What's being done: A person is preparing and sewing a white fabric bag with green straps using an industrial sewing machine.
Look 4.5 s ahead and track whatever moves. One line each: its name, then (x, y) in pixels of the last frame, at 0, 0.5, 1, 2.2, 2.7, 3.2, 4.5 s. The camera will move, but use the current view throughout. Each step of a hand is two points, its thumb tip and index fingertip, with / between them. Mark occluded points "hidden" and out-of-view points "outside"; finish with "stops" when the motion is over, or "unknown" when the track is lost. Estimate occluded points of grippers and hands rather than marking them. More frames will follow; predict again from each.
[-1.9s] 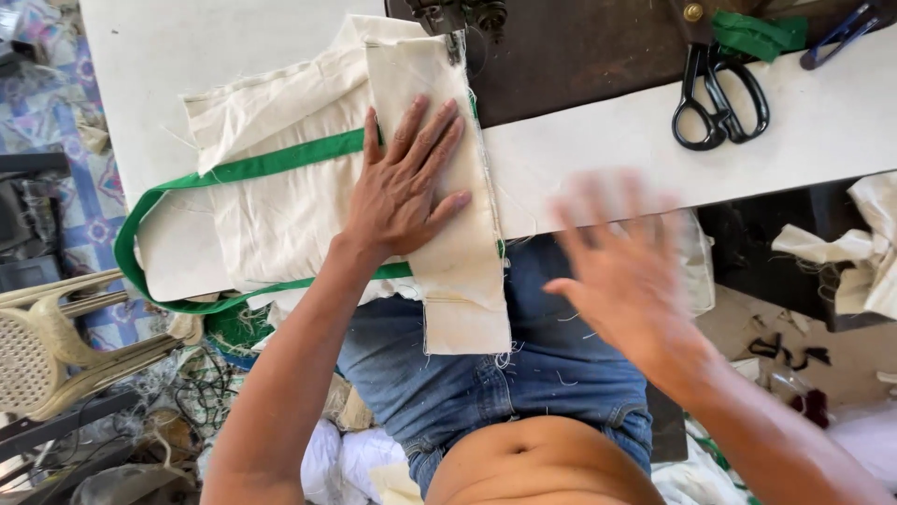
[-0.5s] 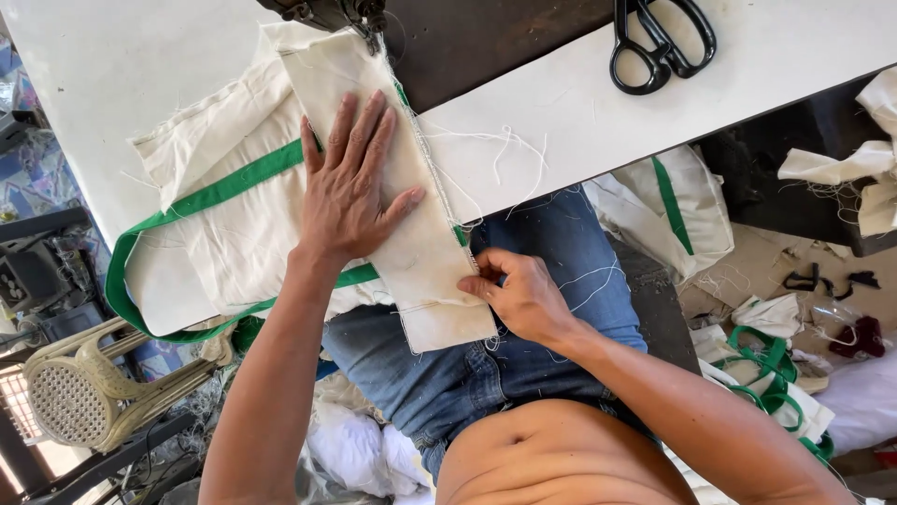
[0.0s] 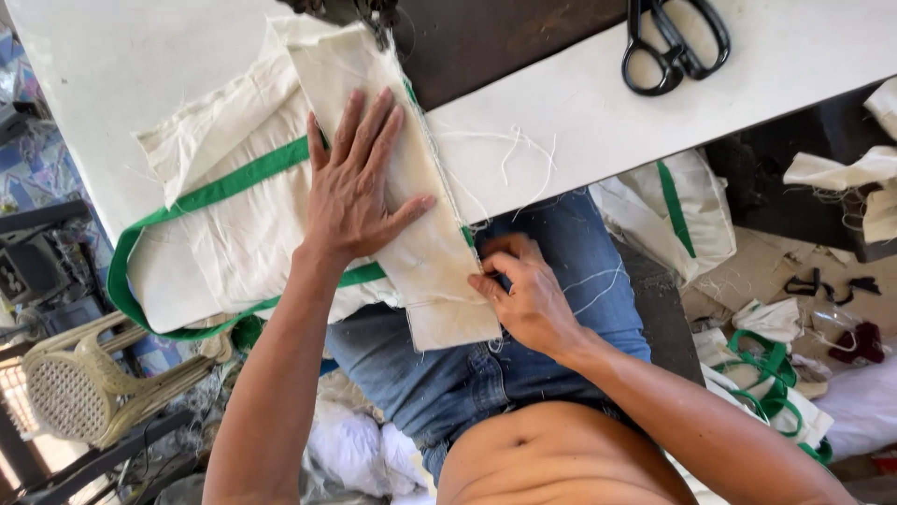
white fabric bag with green straps: (311, 189) (310, 188) (310, 194) (281, 215) (278, 208) (258, 163) (248, 134)
left hand: (434, 192)/(400, 103) (434, 192)/(400, 103) (435, 191)/(398, 102) (417, 189)/(389, 103) (415, 182)/(398, 104) (402, 138)/(379, 56) (393, 115)/(385, 69)
right hand: (469, 276)/(485, 279) (470, 279)/(478, 284) (471, 290)/(485, 308) (475, 292)/(452, 291) (452, 288)/(443, 296) (428, 236)/(424, 246) (422, 218)/(415, 212)

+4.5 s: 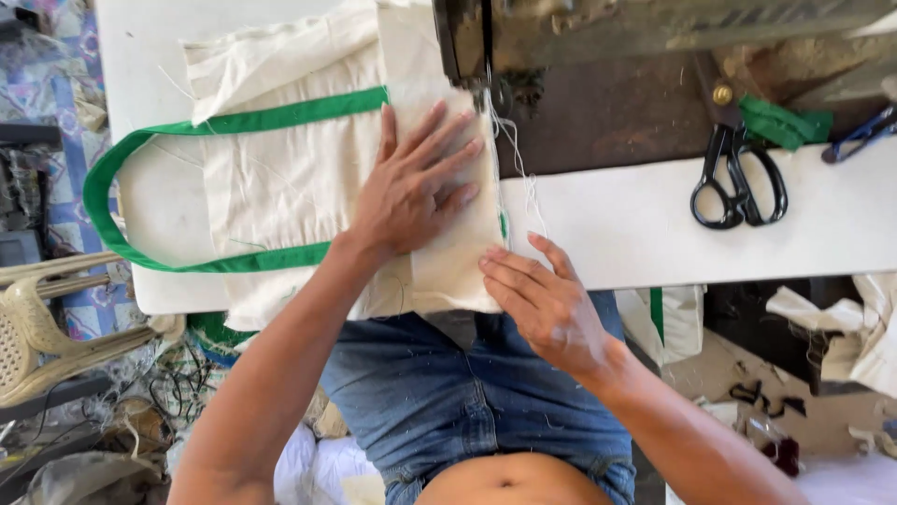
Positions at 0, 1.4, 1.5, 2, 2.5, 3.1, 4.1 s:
white fabric bag with green straps: (343, 168) (353, 140) (350, 145) (342, 132) (342, 94) (358, 98) (355, 91)
left hand: (477, 184)/(483, 142) (472, 168)/(471, 162) (478, 187)/(484, 168) (480, 185)/(479, 180) (474, 149)/(471, 144) (498, 213)/(479, 173) (453, 172)/(458, 182)
right hand: (493, 295)/(483, 285) (497, 229)/(487, 234) (494, 230)/(484, 232) (489, 227)/(479, 227) (487, 182)/(474, 185) (490, 163)/(475, 162) (485, 161)/(496, 174)

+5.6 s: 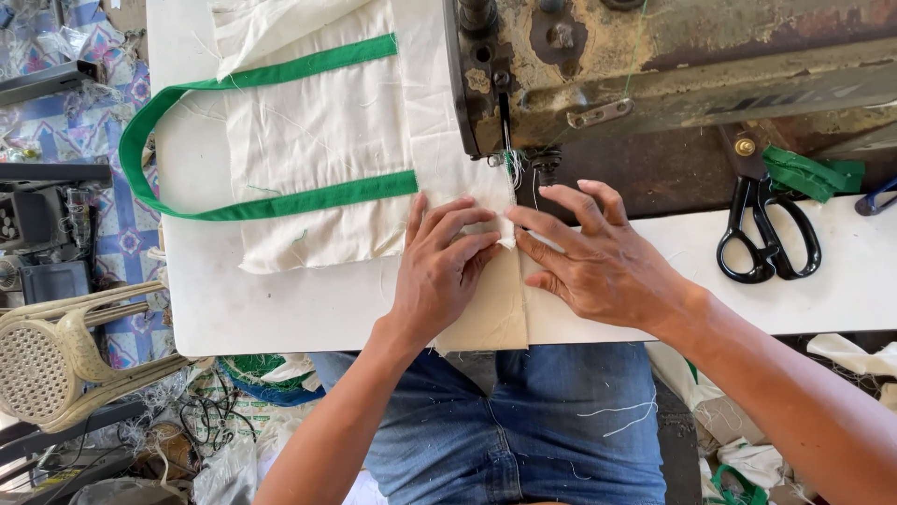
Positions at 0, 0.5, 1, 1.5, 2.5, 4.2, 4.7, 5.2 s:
white fabric bag with green straps: (364, 129) (366, 132) (359, 110) (355, 116) (355, 114) (367, 96) (386, 82) (396, 328)
left hand: (504, 246)/(499, 238) (489, 283)/(500, 216) (480, 257)/(496, 193) (488, 259)/(491, 201) (482, 222)/(486, 183) (411, 132)/(403, 84) (305, 104)/(291, 68) (442, 380)/(391, 371)
right hand: (522, 282)/(514, 235) (520, 283)/(512, 228) (507, 268)/(512, 201) (500, 256)/(506, 189) (524, 213)/(525, 165) unknown

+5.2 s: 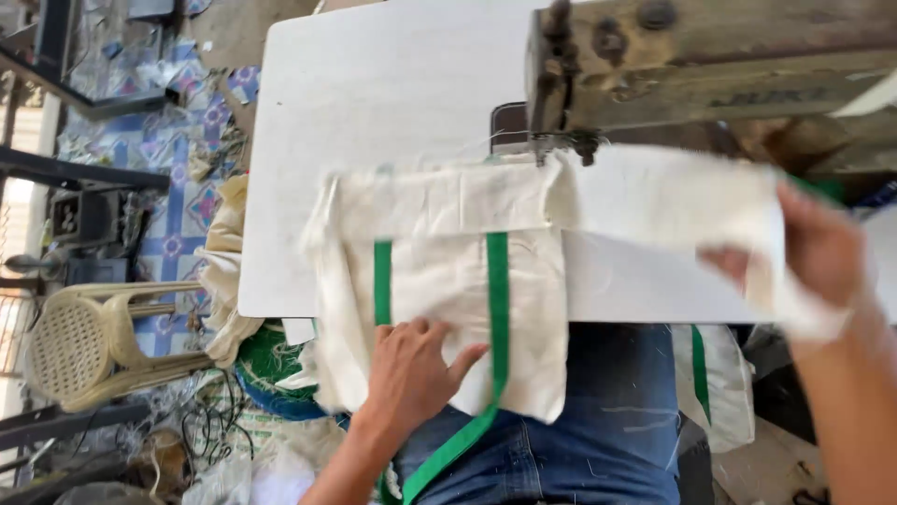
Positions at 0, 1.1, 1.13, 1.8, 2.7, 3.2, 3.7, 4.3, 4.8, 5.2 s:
white fabric bag with green straps: (448, 281) (464, 276) (461, 274) (463, 267) (455, 258) (448, 264) (445, 253) (456, 249) (446, 257) (447, 251)
left hand: (478, 339)/(432, 334) (478, 153)/(494, 165) (476, 153)/(493, 166) (481, 182)/(503, 168) (528, 177)/(530, 167) (450, 218)/(449, 179) (460, 136)/(451, 139) (471, 185)/(468, 195) (489, 186)/(476, 201) (506, 179)/(504, 184)
right hand: (768, 200)/(718, 189) (538, 390)/(546, 397) (528, 391)/(547, 400) (555, 376)/(552, 364) (536, 355)/(527, 359) (537, 349)/(529, 358) (536, 350)/(529, 360) (543, 346)/(532, 356) (538, 354)/(546, 380) (536, 350)/(548, 379)

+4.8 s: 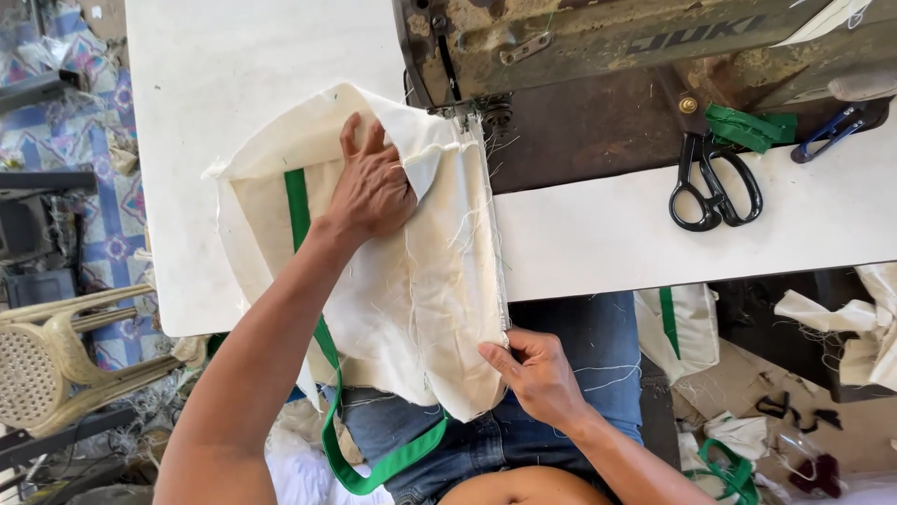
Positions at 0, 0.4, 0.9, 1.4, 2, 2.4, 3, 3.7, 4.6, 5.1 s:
white fabric bag with green straps: (371, 255) (369, 251) (366, 248) (380, 244) (394, 240) (392, 230) (391, 243) (381, 243) (372, 237) (355, 242)
left hand: (411, 166)/(401, 183) (425, 157)/(429, 161) (410, 151)/(418, 164) (423, 154)/(395, 143) (468, 251)/(475, 198) (471, 259)/(481, 204) (467, 260)/(465, 201) (469, 273)/(464, 200) (470, 269)/(481, 211) (466, 243)/(473, 181)
right hand: (483, 348)/(495, 372) (480, 344)/(496, 371) (476, 345)/(484, 362) (486, 346)/(502, 367) (490, 357)/(513, 376) (440, 384)/(447, 384) (509, 297)/(502, 267) (516, 339)/(508, 265) (508, 356)/(510, 276) (488, 357)/(505, 283)

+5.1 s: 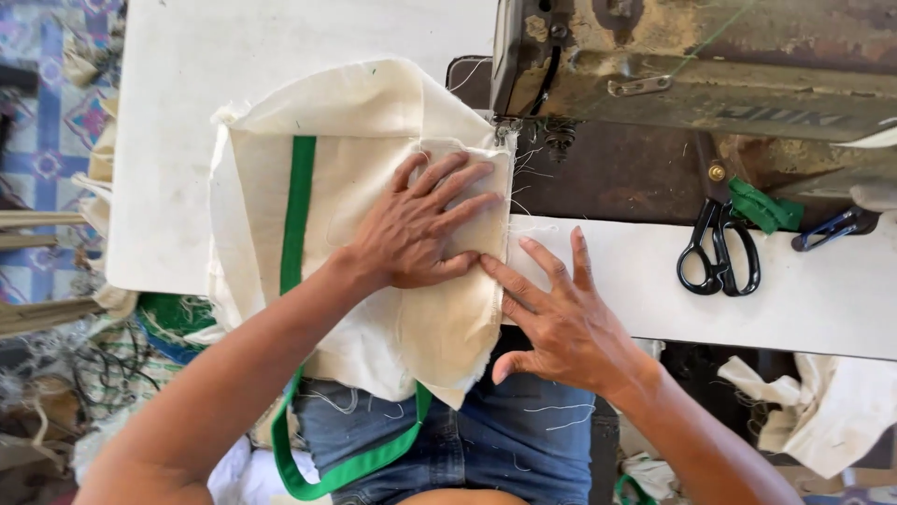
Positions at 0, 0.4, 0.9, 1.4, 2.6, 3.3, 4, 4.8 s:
white fabric bag with green straps: (364, 231) (360, 219) (364, 207) (369, 211) (378, 199) (365, 161) (368, 183) (370, 175)
left hand: (478, 258)/(499, 196) (477, 248)/(498, 187) (476, 265)/(494, 200) (474, 282)/(484, 197) (472, 286)/(496, 243) (467, 228)/(497, 184) (463, 352)/(477, 308) (472, 215)/(490, 181)
right hand: (487, 382)/(510, 306) (483, 366)/(490, 285) (490, 341)/(507, 269) (490, 343)/(510, 270) (496, 345)/(512, 266) (505, 278)/(497, 201) (502, 291)/(510, 202) (506, 293)/(508, 199)

